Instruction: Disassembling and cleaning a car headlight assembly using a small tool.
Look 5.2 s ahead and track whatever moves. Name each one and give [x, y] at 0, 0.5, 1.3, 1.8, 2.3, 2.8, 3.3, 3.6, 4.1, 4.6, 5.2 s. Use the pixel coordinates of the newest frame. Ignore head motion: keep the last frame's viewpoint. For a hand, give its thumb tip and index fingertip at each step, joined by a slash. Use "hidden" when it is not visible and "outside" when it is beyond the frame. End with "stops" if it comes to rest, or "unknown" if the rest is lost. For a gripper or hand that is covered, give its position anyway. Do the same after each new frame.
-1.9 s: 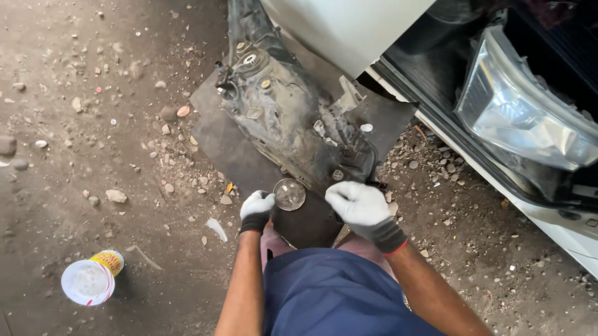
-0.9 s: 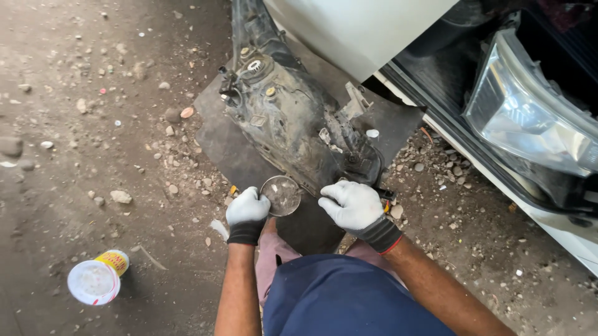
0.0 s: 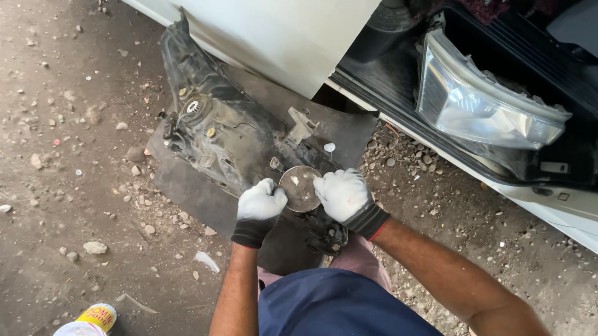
round metal tin of powder: [301, 189] [292, 193] [269, 208] [269, 207] [271, 207] [272, 209] [270, 212] [270, 214] [270, 212] [262, 231] [273, 222]
left hand: [281, 189]/[276, 192] [274, 193]/[269, 198] [251, 211]/[245, 215] [251, 211]/[246, 215] [253, 211]/[246, 215] [254, 211]/[248, 216] [252, 214]/[245, 220] [252, 216]/[247, 222] [252, 216]/[247, 221] [249, 234]/[245, 240] [261, 224]/[256, 231]
right hand: [318, 191]/[324, 187] [316, 169]/[315, 168] [315, 147]/[316, 147] [316, 154]/[319, 147] [314, 156]/[318, 149] [305, 163]/[311, 146] [315, 174]/[300, 147] [315, 172]/[298, 144] [312, 170]/[301, 142] [357, 169]/[365, 156] [337, 144]/[338, 139]

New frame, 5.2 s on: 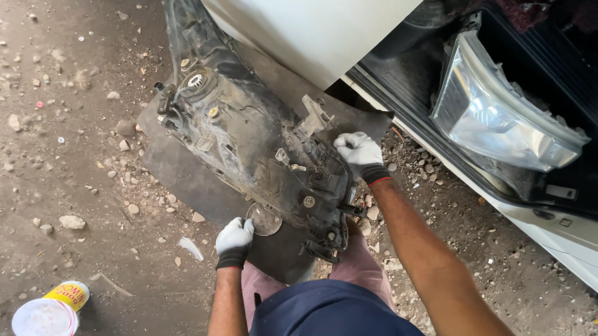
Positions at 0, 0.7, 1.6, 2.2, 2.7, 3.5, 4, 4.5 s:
small white glue bottle with thin nozzle: [341, 161] [339, 169] [327, 149] [325, 146] [324, 149] stops
left hand: [250, 220]/[244, 226] [246, 116]/[197, 84] [258, 111]/[230, 85] stops
right hand: [340, 146]/[341, 141] [342, 174]/[345, 168] [337, 160]/[341, 145] [336, 160]/[339, 143] [334, 160]/[337, 146] [332, 159]/[336, 147] [333, 160]/[339, 149] [330, 160]/[337, 152]

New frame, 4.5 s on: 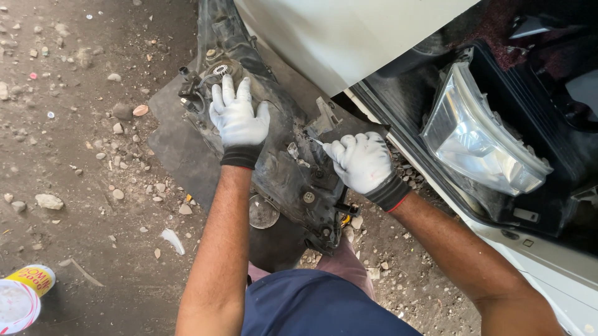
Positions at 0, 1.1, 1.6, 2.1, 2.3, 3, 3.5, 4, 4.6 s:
small white glue bottle with thin nozzle: [329, 148] [342, 154] [337, 154] [339, 153] [338, 153] [340, 152] [341, 151] [340, 154] [337, 160]
right hand: [334, 157]/[341, 150] [342, 158]/[351, 157] [336, 158]/[351, 160] [336, 158]/[350, 159] [336, 157]/[350, 159] [338, 155]/[353, 156] [338, 152]/[353, 156] [337, 156]/[352, 159] [335, 164]/[351, 164]

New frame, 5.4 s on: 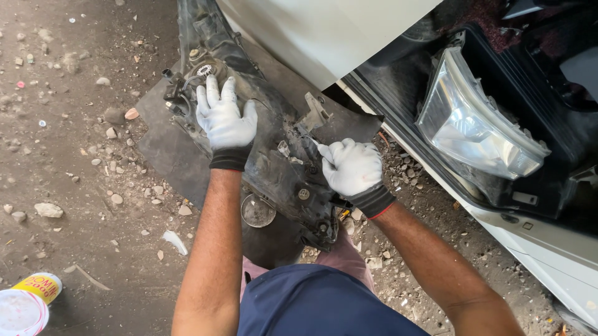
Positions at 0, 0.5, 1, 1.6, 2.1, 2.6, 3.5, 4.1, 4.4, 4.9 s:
small white glue bottle with thin nozzle: [325, 151] [326, 150] [316, 141] [315, 139] [355, 135] [373, 185] [384, 193] [397, 155] [394, 157] [407, 156]
left hand: [251, 105]/[229, 79] [252, 105]/[230, 79] [252, 106]/[230, 80] [252, 106]/[229, 80] [244, 103]/[234, 87] [231, 88]/[215, 83] [195, 76]/[190, 78] [164, 111]/[163, 105] [162, 131]/[148, 121] [167, 128]/[143, 117]
right hand: [323, 155]/[339, 155] [324, 154]/[340, 155] [314, 146]/[327, 146] [313, 144]/[327, 143] [361, 149]/[361, 142] [366, 193]/[367, 183] [374, 197]/[368, 190] [388, 159]/[384, 151] [387, 160]/[382, 151] [399, 161]/[393, 152]

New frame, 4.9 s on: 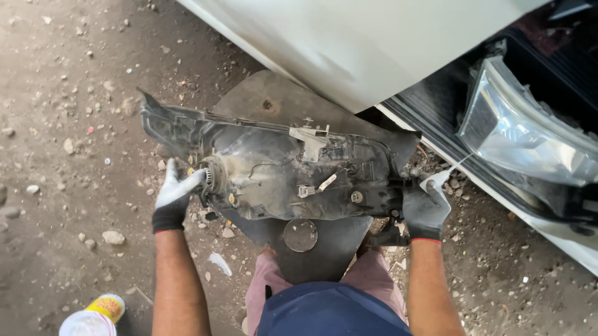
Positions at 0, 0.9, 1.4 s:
dusty black headlight housing: [276, 170] [273, 188] [269, 190]
small white glue bottle with thin nozzle: [439, 178] [438, 198] [444, 187]
left hand: [196, 171]/[176, 160] [131, 147]/[151, 140] [94, 175]/[124, 150]
right hand: [431, 184]/[424, 174] [433, 202]/[425, 195] [441, 191]/[430, 186]

